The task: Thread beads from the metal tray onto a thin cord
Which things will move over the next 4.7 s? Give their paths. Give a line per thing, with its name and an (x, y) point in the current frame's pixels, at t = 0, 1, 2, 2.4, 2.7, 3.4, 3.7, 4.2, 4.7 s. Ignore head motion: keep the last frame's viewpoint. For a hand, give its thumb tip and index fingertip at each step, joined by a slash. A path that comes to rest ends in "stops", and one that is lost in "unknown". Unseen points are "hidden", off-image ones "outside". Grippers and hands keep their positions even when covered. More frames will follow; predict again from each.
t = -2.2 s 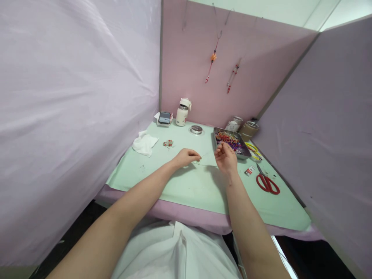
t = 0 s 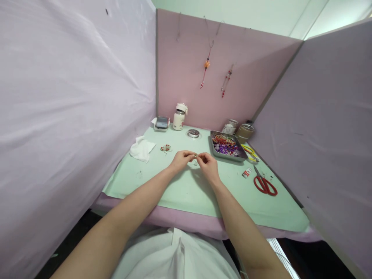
thin grey-green cord: (196, 159) (193, 158) (197, 160) (199, 160) (199, 159) (199, 160) (195, 160) (197, 151) (201, 148)
left hand: (196, 155)/(197, 155) (193, 151)/(192, 151) (194, 156)/(194, 156) (195, 157)/(194, 157) (197, 158)/(196, 160) (194, 154)/(194, 157) (196, 156)/(196, 159) (189, 147)/(186, 151) (185, 144)/(182, 149)
right hand: (197, 157)/(198, 158) (195, 160)/(196, 163) (201, 156)/(202, 158) (206, 155)/(206, 157) (205, 155)/(206, 157) (207, 154)/(207, 153) (198, 157)/(196, 156) (209, 152)/(208, 156) (225, 147)/(222, 153)

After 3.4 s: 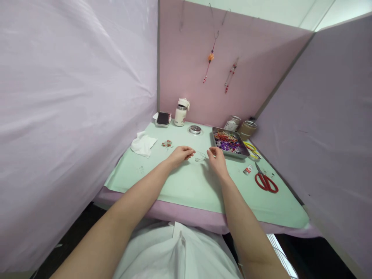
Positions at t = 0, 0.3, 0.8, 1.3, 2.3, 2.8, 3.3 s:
thin grey-green cord: (201, 156) (196, 156) (198, 147) (202, 144) (201, 143) (199, 153) (193, 151)
left hand: (196, 150)/(195, 153) (197, 152)/(197, 155) (190, 143)/(187, 147) (187, 140)/(184, 145) (180, 139)/(178, 143) (183, 141)/(179, 135) (201, 148)/(202, 150)
right hand: (208, 150)/(209, 149) (200, 153)/(197, 152) (210, 148)/(209, 152) (227, 144)/(223, 149) (232, 143)/(228, 149) (217, 145)/(215, 150) (201, 151)/(200, 156)

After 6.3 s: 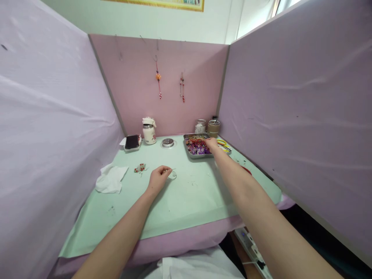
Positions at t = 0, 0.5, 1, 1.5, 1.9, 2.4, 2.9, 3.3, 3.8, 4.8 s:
tangle of red and yellow strings: (198, 142) (195, 141) (195, 142) (195, 143) (195, 143) (194, 143) (196, 141) (194, 135) (193, 128) (190, 129)
left hand: (171, 170)/(171, 171) (172, 170)/(171, 172) (172, 170)/(172, 172) (172, 170)/(172, 172) (170, 167)/(169, 170) (170, 168)/(170, 170) (173, 169)/(173, 172) (180, 168)/(180, 172) (188, 170)/(189, 175) (186, 175)/(188, 177)
right hand: (203, 137)/(204, 138) (199, 144)/(197, 144) unknown

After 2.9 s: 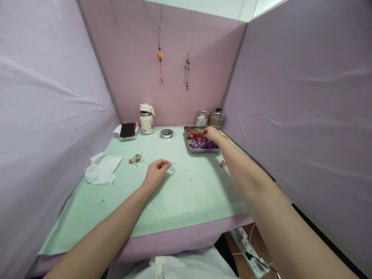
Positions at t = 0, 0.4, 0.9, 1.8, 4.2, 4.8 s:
left hand: (172, 164)/(171, 166) (179, 162)/(178, 167) (187, 166)/(188, 170) (184, 169)/(187, 173) stops
right hand: (204, 137)/(203, 135) (202, 136)/(201, 135) (200, 136)/(198, 138) (195, 140)/(193, 142) unknown

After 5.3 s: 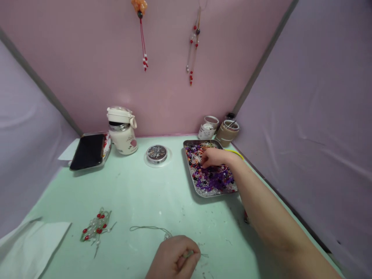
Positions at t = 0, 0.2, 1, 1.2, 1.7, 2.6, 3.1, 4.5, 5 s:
right hand: (203, 165)/(202, 164) (202, 150)/(199, 150) (206, 169)/(199, 173) (211, 171)/(202, 175) (210, 153)/(204, 154) (200, 150)/(199, 150) (214, 155)/(211, 152) (220, 158)/(216, 154) (219, 180)/(217, 183)

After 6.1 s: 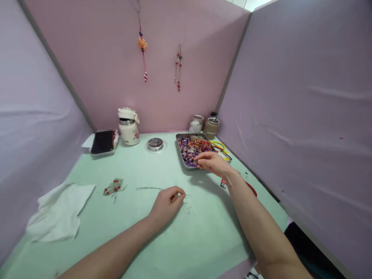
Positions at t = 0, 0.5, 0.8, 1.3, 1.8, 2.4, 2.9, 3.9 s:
thin grey-green cord: (160, 189) (161, 200) (155, 197) (156, 197) stops
small dark red bead: (196, 160) (188, 182) (171, 182) (171, 187) (168, 189) stops
left hand: (183, 195)/(184, 198) (173, 198)/(173, 198) (161, 196)/(162, 195) stops
right hand: (197, 162)/(195, 160) (191, 186)/(190, 180) (173, 184)/(174, 178) (173, 189)/(174, 182) (170, 194)/(172, 185) stops

